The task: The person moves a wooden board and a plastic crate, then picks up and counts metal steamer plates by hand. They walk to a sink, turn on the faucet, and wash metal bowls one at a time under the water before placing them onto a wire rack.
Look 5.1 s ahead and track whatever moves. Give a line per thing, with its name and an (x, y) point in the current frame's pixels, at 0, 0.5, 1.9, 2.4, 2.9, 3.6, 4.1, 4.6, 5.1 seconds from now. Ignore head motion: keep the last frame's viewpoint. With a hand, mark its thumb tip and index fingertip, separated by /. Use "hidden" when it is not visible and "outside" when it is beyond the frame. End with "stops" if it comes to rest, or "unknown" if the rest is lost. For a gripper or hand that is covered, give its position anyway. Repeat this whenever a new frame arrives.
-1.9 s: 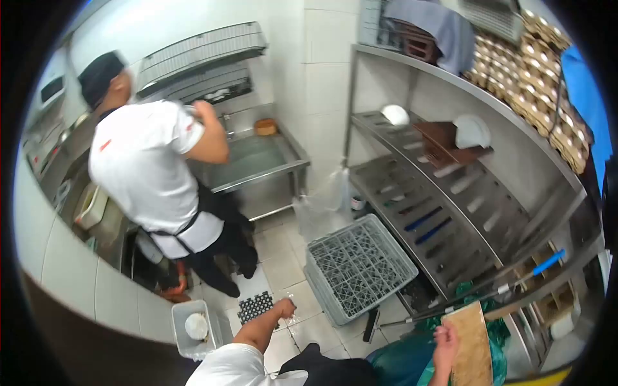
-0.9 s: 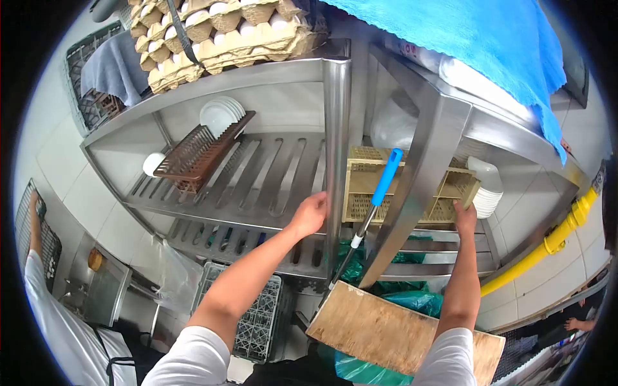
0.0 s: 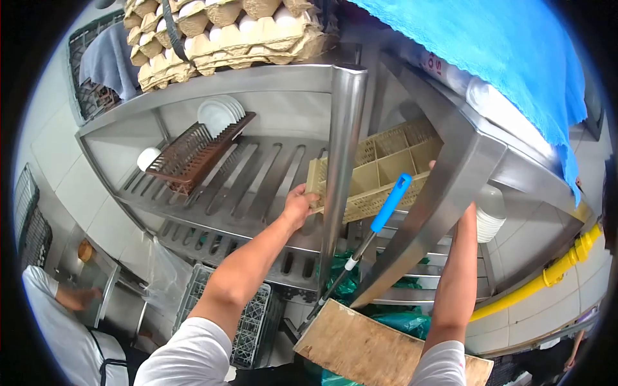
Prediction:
beige plastic cutlery crate: (379, 172) (376, 150) (368, 134) stops
left hand: (316, 194)/(318, 183) (311, 168)/(303, 162) (236, 352)/(231, 345) (232, 380)/(226, 374) (226, 378)/(223, 376) outside outside outside outside
right hand: (441, 166)/(439, 163) (435, 130)/(438, 126) (393, 107)/(416, 92) (411, 159)/(396, 159) (380, 203)/(375, 194) (297, 364)/(301, 347) outside outside outside

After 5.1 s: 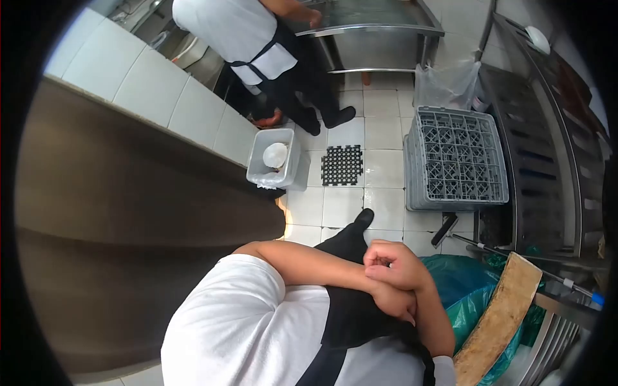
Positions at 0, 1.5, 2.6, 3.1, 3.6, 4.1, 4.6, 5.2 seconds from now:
left hand: (411, 324)/(407, 320) (355, 221)/(372, 224) (437, 352)/(440, 351) outside outside outside outside/(469, 385) outside/(469, 385)
right hand: (368, 271)/(371, 267) (365, 252)/(371, 227) (450, 369)/(462, 353) outside/(368, 382) (319, 323)/(316, 315) (294, 340)/(293, 334) (285, 318)/(284, 312) (290, 322)/(288, 318)

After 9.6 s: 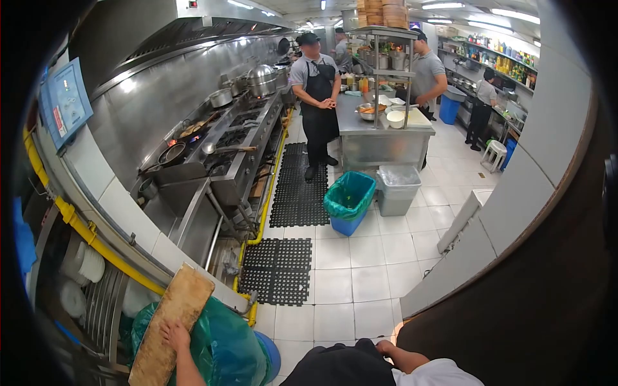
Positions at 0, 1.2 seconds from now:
left hand: (177, 318)/(164, 318) (168, 326)/(157, 326)

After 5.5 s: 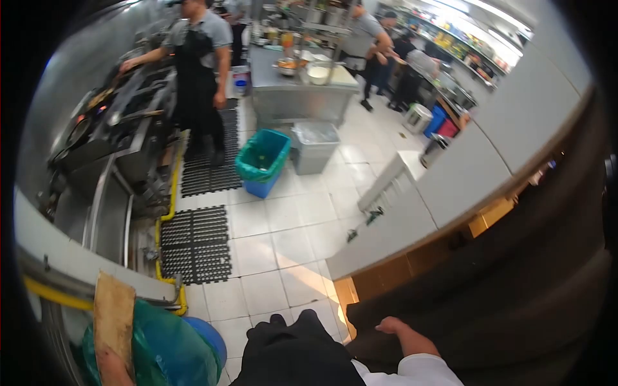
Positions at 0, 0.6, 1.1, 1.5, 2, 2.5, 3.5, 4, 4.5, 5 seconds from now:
left hand: (104, 344)/(98, 345) (115, 352)/(102, 349) (117, 350)/(105, 347) (116, 349)/(104, 343) (117, 366)/(103, 357) outside outside outside outside outside
right hand: (375, 328)/(381, 327) (309, 281)/(314, 277) (296, 324)/(303, 320) (294, 331)/(299, 328) (205, 305)/(213, 288) (75, 304)/(64, 268) (113, 309)/(106, 289) (113, 309)/(105, 289) (117, 312)/(106, 294) (116, 314)/(106, 298)

